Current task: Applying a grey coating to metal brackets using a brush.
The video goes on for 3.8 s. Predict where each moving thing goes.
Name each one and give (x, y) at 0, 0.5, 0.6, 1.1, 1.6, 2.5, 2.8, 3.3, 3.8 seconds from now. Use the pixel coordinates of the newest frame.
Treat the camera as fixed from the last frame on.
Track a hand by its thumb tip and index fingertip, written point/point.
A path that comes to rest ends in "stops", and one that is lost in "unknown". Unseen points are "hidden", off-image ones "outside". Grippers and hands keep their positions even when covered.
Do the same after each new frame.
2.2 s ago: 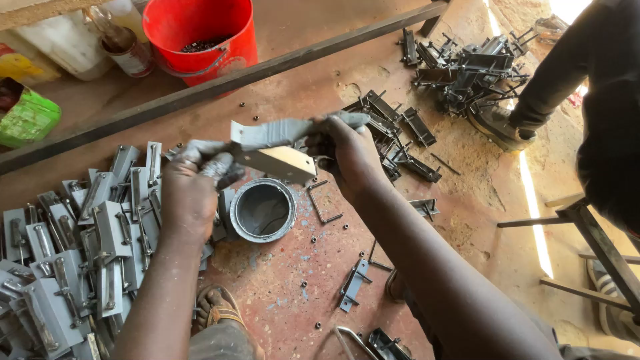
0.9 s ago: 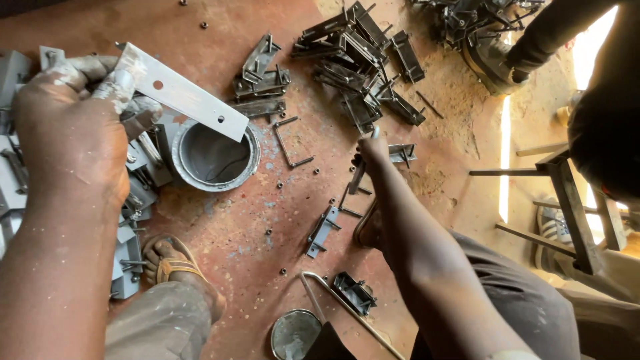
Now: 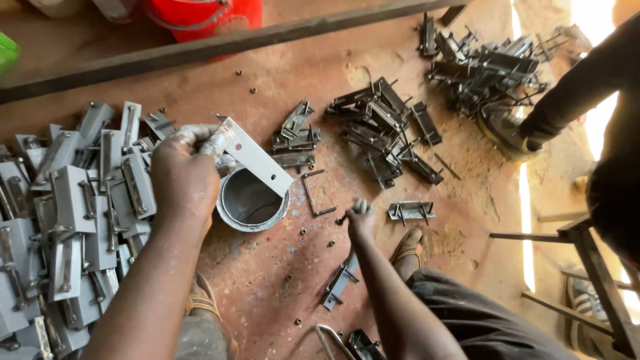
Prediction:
grey-coated paintbrush: (354, 245) (382, 216) (363, 224) (341, 231) (335, 227) (369, 217) (324, 179) (356, 213) (329, 211)
metal angle bracket with holes: (254, 157) (248, 169) (249, 172) (259, 171) (259, 175) (279, 203) (287, 235) (294, 166) (295, 153)
short square U-bolt: (343, 218) (356, 164) (331, 184) (298, 193) (287, 192) (304, 186) (307, 206) (309, 173) (307, 162)
left hand: (216, 137)/(224, 131) (213, 136)/(219, 132) (213, 139)/(219, 134) (222, 138)/(225, 134) (226, 140)/(232, 137) (264, 166)/(271, 160) (284, 203)/(291, 201) (258, 156)/(255, 143) (293, 161)/(303, 186)
right hand: (346, 216)/(360, 209) (368, 157)/(358, 152) (336, 163)/(325, 166) (295, 174)/(290, 174) (288, 182)/(285, 177) (309, 163)/(316, 151) (304, 200)/(290, 187) (311, 176)/(307, 174) (305, 161)/(300, 164)

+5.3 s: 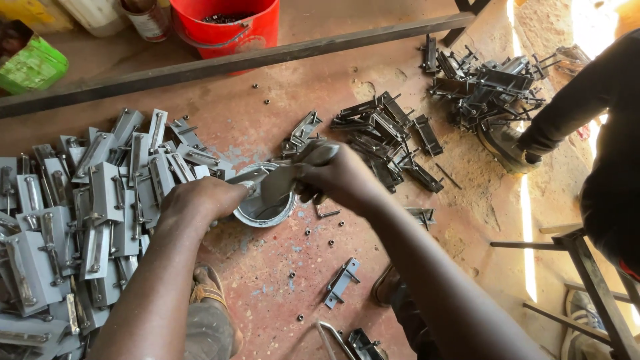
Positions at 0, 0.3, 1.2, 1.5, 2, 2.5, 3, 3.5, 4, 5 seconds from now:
grey-coated paintbrush: (295, 172) (294, 175) (286, 176) (337, 124) (318, 127) (315, 143) (320, 148) (309, 127) (311, 151) (353, 158)
metal angle bracket with holes: (250, 187) (252, 188) (249, 186) (244, 165) (247, 148) (212, 120) (193, 118) (205, 114) (203, 113) (264, 147)
short square U-bolt: hidden hidden hidden (223, 207) (227, 164) (232, 106) (218, 99) (229, 96) (220, 103) (281, 147)
left hand: (246, 187)/(216, 197) (253, 190)/(222, 198) (248, 183)/(220, 200) (252, 171)/(251, 187) (281, 169)/(257, 155) (252, 156)/(187, 117) (250, 143)/(168, 91) (234, 152)/(174, 98) (221, 161)/(173, 114) (262, 180)/(243, 145)
right hand: (292, 170)/(294, 167) (288, 176)/(291, 169) (288, 173)/(289, 170) (344, 114)/(345, 125) (337, 114)/(332, 123) (335, 126)/(336, 137) (339, 129)/(340, 141) (328, 115)/(330, 129) (311, 137)/(313, 146) (348, 159)/(353, 168)

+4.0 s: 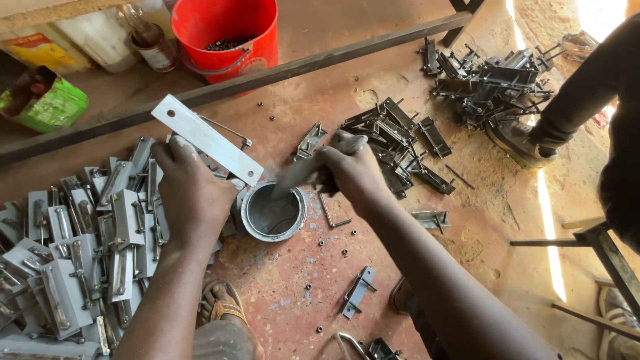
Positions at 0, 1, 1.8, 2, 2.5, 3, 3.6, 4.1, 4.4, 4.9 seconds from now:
grey-coated paintbrush: (312, 167) (359, 167) (355, 235) (373, 209) (373, 200) (352, 207) (343, 213) (342, 216) (351, 218) (349, 229)
metal angle bracket with holes: (208, 140) (268, 166) (277, 167) (277, 165) (286, 177) (282, 172) (281, 179) (283, 180) (283, 181) (292, 192)
short square U-bolt: (224, 129) (285, 164) (292, 163) (293, 162) (300, 178) (298, 175) hidden hidden hidden hidden
long square U-bolt: (325, 210) (325, 210) (332, 192) (336, 171) (208, 310) (279, 196) (264, 186) (274, 187) (287, 184) (269, 197)
left hand: (228, 183)/(181, 143) (269, 197)/(249, 166) (260, 200)/(259, 176) (273, 198)/(257, 164) (279, 213)/(267, 178) (278, 207)/(264, 172) (272, 212)/(263, 170) (274, 216)/(264, 179) (277, 220)/(265, 175) (287, 201)/(274, 172)
right hand: (311, 153)/(314, 162) (354, 169)/(359, 176) (345, 217)/(346, 212) (350, 182)/(357, 189) (342, 163)/(345, 170) (319, 175)/(322, 174) (307, 181)/(313, 181) (304, 188)/(308, 180) (296, 187)/(304, 174) (290, 204)/(299, 189)

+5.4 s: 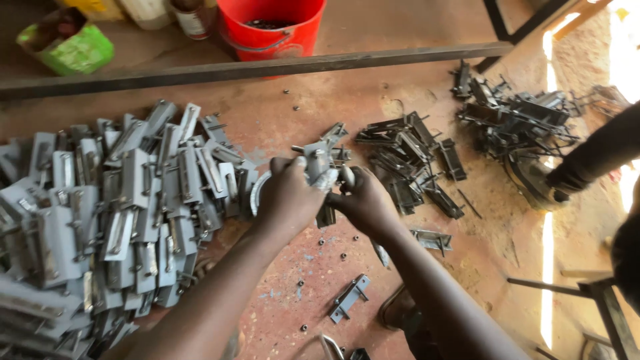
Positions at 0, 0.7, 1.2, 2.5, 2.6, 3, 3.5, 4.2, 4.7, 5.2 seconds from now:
grey-coated paintbrush: (374, 240) hidden hidden (447, 271) (445, 270) (432, 261) (416, 236) (375, 173) (366, 220) (354, 208)
metal angle bracket with holes: (319, 180) (235, 210) (180, 165) hidden hidden hidden hidden hidden hidden hidden
long square U-bolt: (323, 180) (237, 205) (183, 163) hidden hidden hidden hidden hidden hidden hidden
metal angle bracket with holes: (431, 240) (431, 240) (431, 240) (426, 243) (426, 242) (406, 250) (354, 237) (348, 160) (324, 161) (311, 153)
long square U-bolt: hidden hidden hidden hidden hidden hidden hidden (369, 154) (336, 154) (326, 145)
short square U-bolt: hidden hidden hidden hidden hidden hidden hidden (344, 145) (314, 148) (297, 147)
left hand: (331, 173)/(309, 170) (324, 165)/(293, 154) (289, 128)/(260, 129) (338, 213)/(318, 198) (334, 212)/(316, 197) (338, 213)/(320, 198) (342, 207)/(326, 189) (383, 159)/(371, 162) (324, 141)/(324, 156) (300, 126)/(310, 137)
right hand: (318, 198)/(339, 186) (232, 212)/(248, 223) (153, 186)/(175, 197) (420, 241)/(421, 237) (421, 243)/(422, 235) (397, 239)/(398, 237) (359, 220)/(361, 222) (353, 134)/(348, 121) (328, 171)/(346, 167) (329, 158)/(331, 159)

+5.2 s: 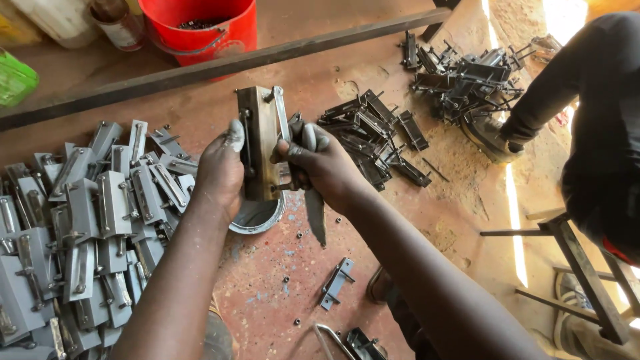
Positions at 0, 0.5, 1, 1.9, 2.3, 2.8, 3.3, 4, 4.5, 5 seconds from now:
grey-coated paintbrush: (313, 190) (323, 207) (331, 206) (346, 190) (304, 182) (250, 196) (257, 186) (292, 175) (285, 136) (267, 142)
metal angle bracket with holes: (259, 143) (237, 146) (208, 154) (287, 155) (176, 148) (81, 122) (80, 126) (82, 143) (151, 144) (180, 152)
long square U-bolt: (285, 135) (290, 135) (293, 154) (318, 250) stops
short square U-bolt: (247, 140) (250, 147) (228, 154) (353, 244) stops
left hand: (242, 117)/(257, 128) (239, 141)/(239, 140) (213, 147)/(217, 146) (282, 169)/(281, 170) (242, 158)/(243, 160) (198, 142)/(204, 137) (174, 122)/(181, 125) (176, 126)/(188, 134) (212, 136)/(224, 153) (207, 143)/(221, 157)
right hand: (278, 145)/(282, 146) (266, 156)/(272, 150) (285, 165)/(286, 169) (317, 120)/(325, 135) (306, 127)/(299, 153) (267, 200)/(259, 201) (250, 191)/(245, 179) (325, 146)/(311, 166) (308, 124)/(307, 133) (280, 127)/(287, 134)

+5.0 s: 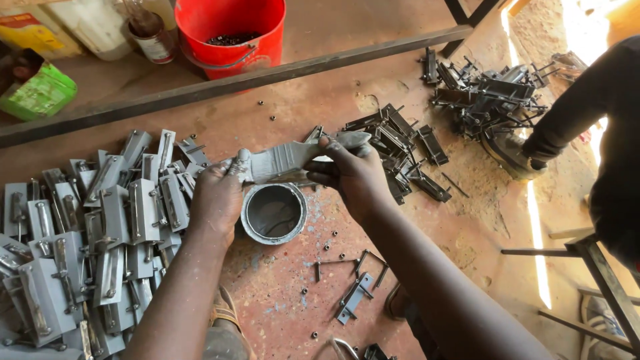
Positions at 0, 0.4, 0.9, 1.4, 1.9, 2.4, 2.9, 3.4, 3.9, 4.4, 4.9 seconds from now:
grey-coated paintbrush: (305, 154) (351, 132) (362, 130) (354, 128) (375, 124) (313, 149) (302, 153) (296, 154) (287, 160) (331, 133) (282, 170)
metal angle bracket with holes: (285, 170) (265, 163) (259, 161) (263, 164) (258, 155) (270, 162) (268, 160) (271, 156) (265, 153) (260, 159) (249, 156)
left hand: (247, 153)/(257, 167) (217, 152)/(229, 161) (213, 149)/(220, 158) (211, 152)/(222, 167) (204, 152)/(208, 163) (229, 153)/(235, 165) (230, 152)/(236, 164) (230, 155)/(234, 166) (225, 148)/(228, 161) (217, 142)/(221, 159) (202, 163)/(209, 171)
right hand: (319, 140)/(324, 146) (359, 120)/(365, 126) (373, 118)/(380, 122) (364, 115)/(368, 122) (384, 109)/(387, 114) (320, 146)/(317, 144) (320, 145)/(314, 146) (312, 147)/(308, 150) (301, 157)/(298, 153) (343, 127)/(344, 123) (285, 176)/(285, 176)

